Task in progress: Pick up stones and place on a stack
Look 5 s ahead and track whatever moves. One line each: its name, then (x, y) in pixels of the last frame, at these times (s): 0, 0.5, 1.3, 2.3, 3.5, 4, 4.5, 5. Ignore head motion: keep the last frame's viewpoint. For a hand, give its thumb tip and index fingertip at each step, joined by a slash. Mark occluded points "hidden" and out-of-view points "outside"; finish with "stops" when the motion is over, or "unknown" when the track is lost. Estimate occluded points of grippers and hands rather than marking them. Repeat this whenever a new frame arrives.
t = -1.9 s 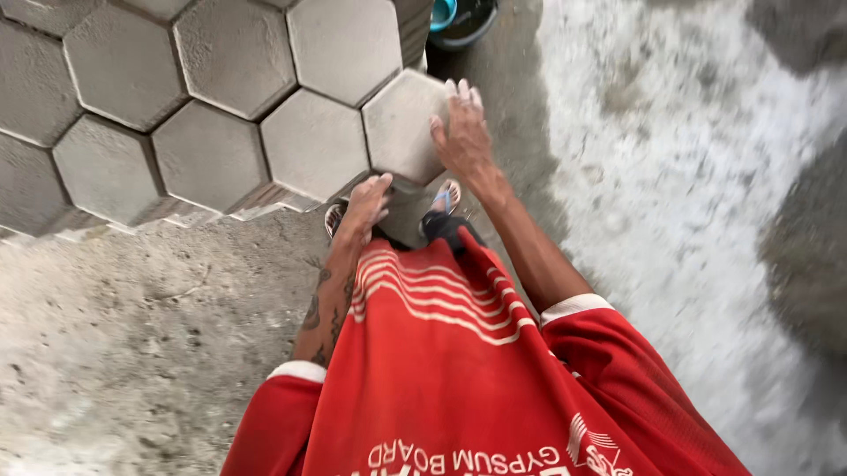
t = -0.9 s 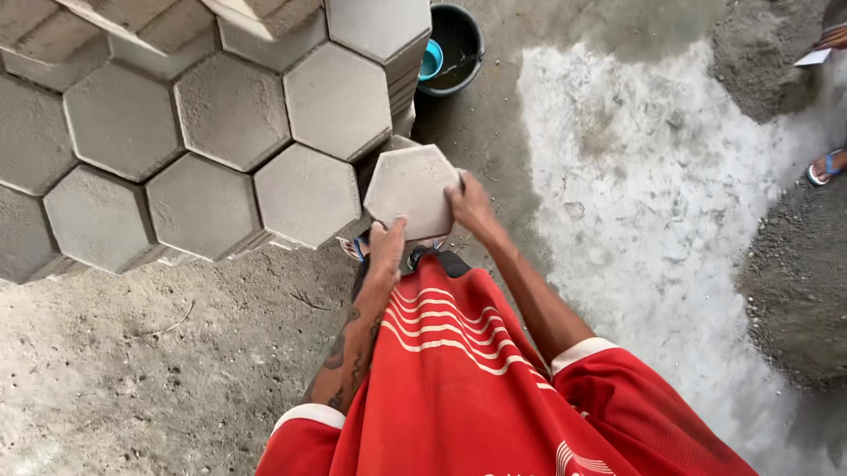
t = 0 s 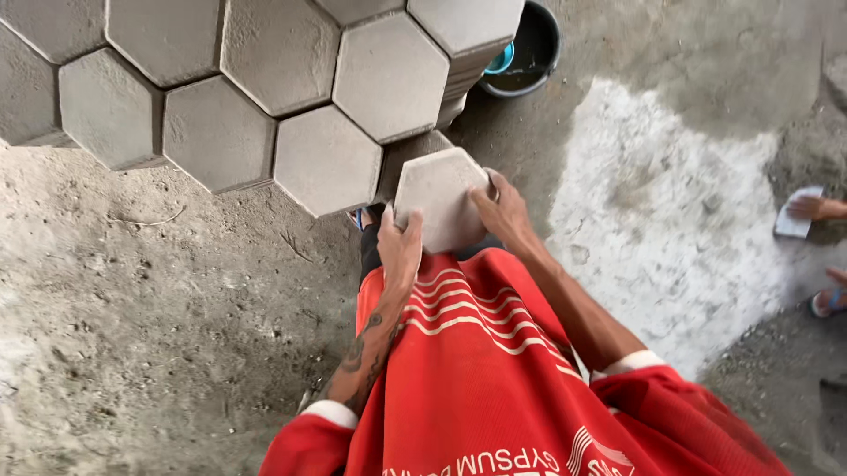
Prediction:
light grey hexagonal pavers: (442, 201) (405, 73) (401, 50) (399, 44) (401, 61) (404, 66) (400, 45) (405, 60)
left hand: (418, 211)/(395, 204) (357, 74)/(339, 78) (348, 45)/(354, 55) (362, 67)/(325, 58) (378, 93)/(377, 112) (352, 43)/(336, 33) (346, 55)/(327, 41) (354, 61)/(330, 46)
right hand: (468, 189)/(487, 176) (446, 56)/(456, 40) (447, 21)/(449, 21) (451, 16)/(450, 2) outside/(434, 3) (443, 53)/(455, 78) (442, 5)/(457, 32) (452, 27)/(462, 42)

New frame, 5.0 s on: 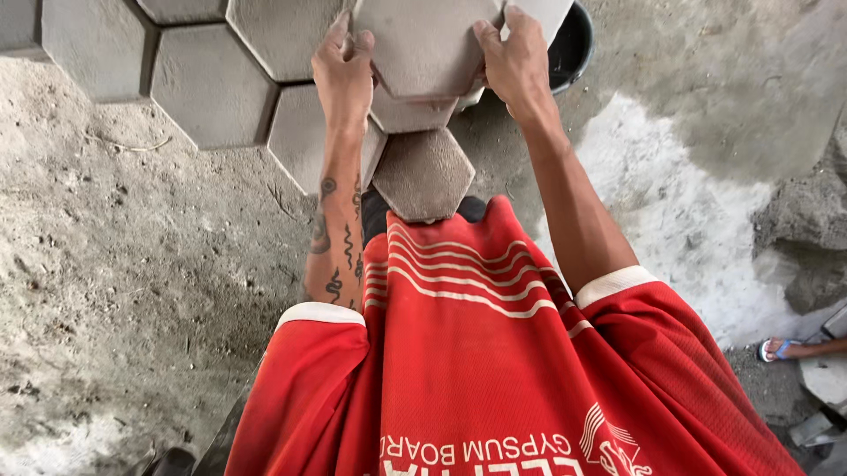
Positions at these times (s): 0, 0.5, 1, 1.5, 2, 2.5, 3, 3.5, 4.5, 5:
light grey hexagonal pavers: (423, 37) (430, 46) (431, 60) (418, 90) stops
dark rough hexagonal pavers: (423, 175) (423, 175) (423, 175) (423, 175) (425, 175) (419, 198) (422, 215) (422, 212) (420, 213) (422, 223)
left hand: (367, 36)/(343, 11) (363, 46)/(367, 61) (393, 87)/(365, 59) (392, 115)/(400, 123) (398, 185)/(406, 175) (397, 227)/(379, 216) (390, 230)/(372, 210) (385, 229)/(375, 208) (391, 223)/(371, 206) (395, 229)/(374, 212)
right hand: (481, 20)/(488, 39) (482, 31)/(486, 55) (435, 94)/(495, 55) (426, 99)/(490, 81) (458, 154)/(454, 146) (454, 206)/(450, 205) (453, 218)/(465, 197) (451, 188)/(485, 160) (451, 197)/(460, 186) (453, 208)/(469, 195)

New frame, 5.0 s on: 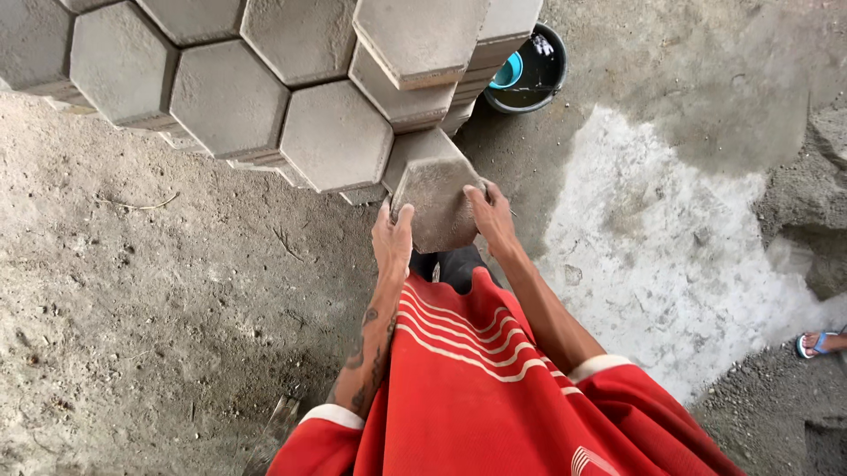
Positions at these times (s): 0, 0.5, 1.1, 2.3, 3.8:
dark rough hexagonal pavers: (438, 204) (438, 54) outside outside (434, 83)
left hand: (413, 209)/(389, 203) (380, 61)/(354, 53) (437, 84)/(344, 7) outside (411, 107)/(406, 85)
right hand: (466, 183)/(479, 177) (480, 26)/(497, 7) (457, 82)/outside outside unknown

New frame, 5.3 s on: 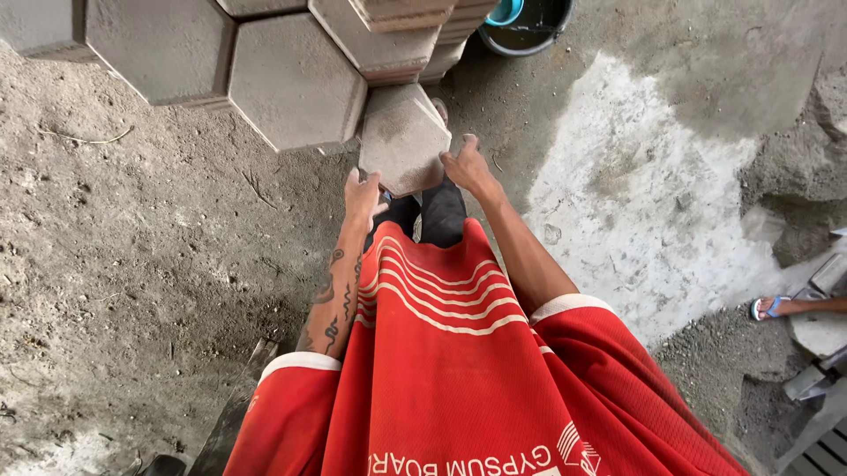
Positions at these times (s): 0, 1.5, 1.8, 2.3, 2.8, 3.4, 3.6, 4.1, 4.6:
grey hexagonal pavers with brown stain: (404, 140) (417, 154) (415, 13) outside outside outside outside outside hidden
left hand: (377, 171)/(353, 168) (387, 174)/(348, 152) (341, 31)/outside outside outside outside outside (394, 113)/(384, 72) (402, 215)/(396, 205)
right hand: (446, 158)/(462, 140) (463, 151)/(479, 120) (505, 14)/outside outside outside outside outside (474, 86)/(477, 34) (453, 198)/(459, 180)

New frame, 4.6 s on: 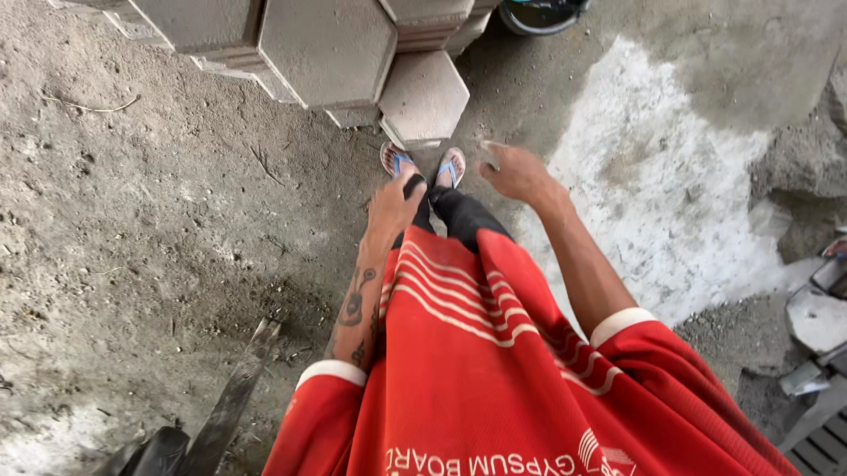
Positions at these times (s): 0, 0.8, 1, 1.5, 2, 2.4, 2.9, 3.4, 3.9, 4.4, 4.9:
grey speckled hexagonal pavers: (423, 97) (420, 92) (425, 110) (425, 116) (472, 120) outside outside outside outside outside outside
left hand: (427, 179)/(419, 170) (420, 129)/(394, 128) (406, 134)/(380, 126) (403, 139)/(381, 126) (438, 151)/(394, 119) outside outside outside outside outside outside
right hand: (481, 162)/(486, 145) (449, 99)/(459, 91) (447, 128)/(457, 130) (443, 107)/(460, 92) (525, 126)/(544, 82) outside outside outside outside outside outside

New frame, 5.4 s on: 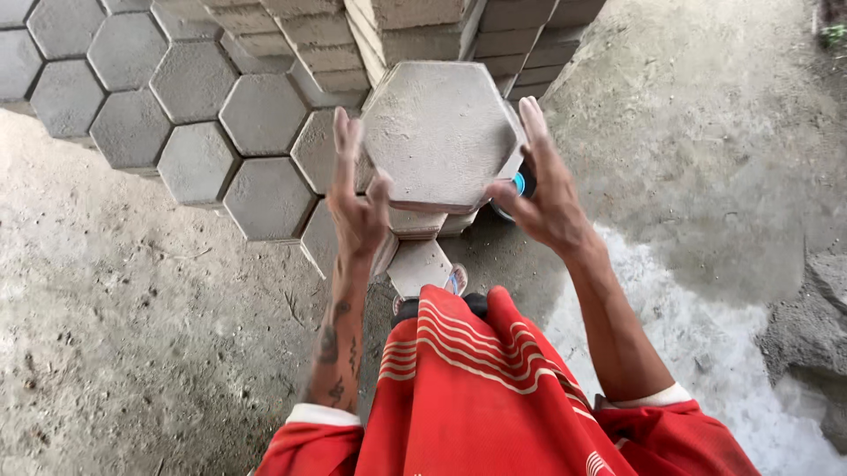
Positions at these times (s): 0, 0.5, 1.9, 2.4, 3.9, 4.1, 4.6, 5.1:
grey speckled hexagonal pavers: (438, 134) (425, 109) (423, 110) (425, 118) hidden hidden hidden hidden
left hand: (387, 181)/(357, 124) (419, 194)/(373, 131) (408, 191)/(379, 138) (404, 181)/(386, 146) (387, 304)/(389, 296) (393, 349)/(400, 343) (404, 341)/(406, 339) (395, 313)/(396, 307)
right hand: (483, 196)/(520, 111) (440, 200)/(479, 91) (440, 186)/(470, 112) (449, 180)/(466, 129) (452, 278)/(457, 265) (455, 327)/(456, 314) (429, 318)/(439, 302) (462, 264)/(473, 254)

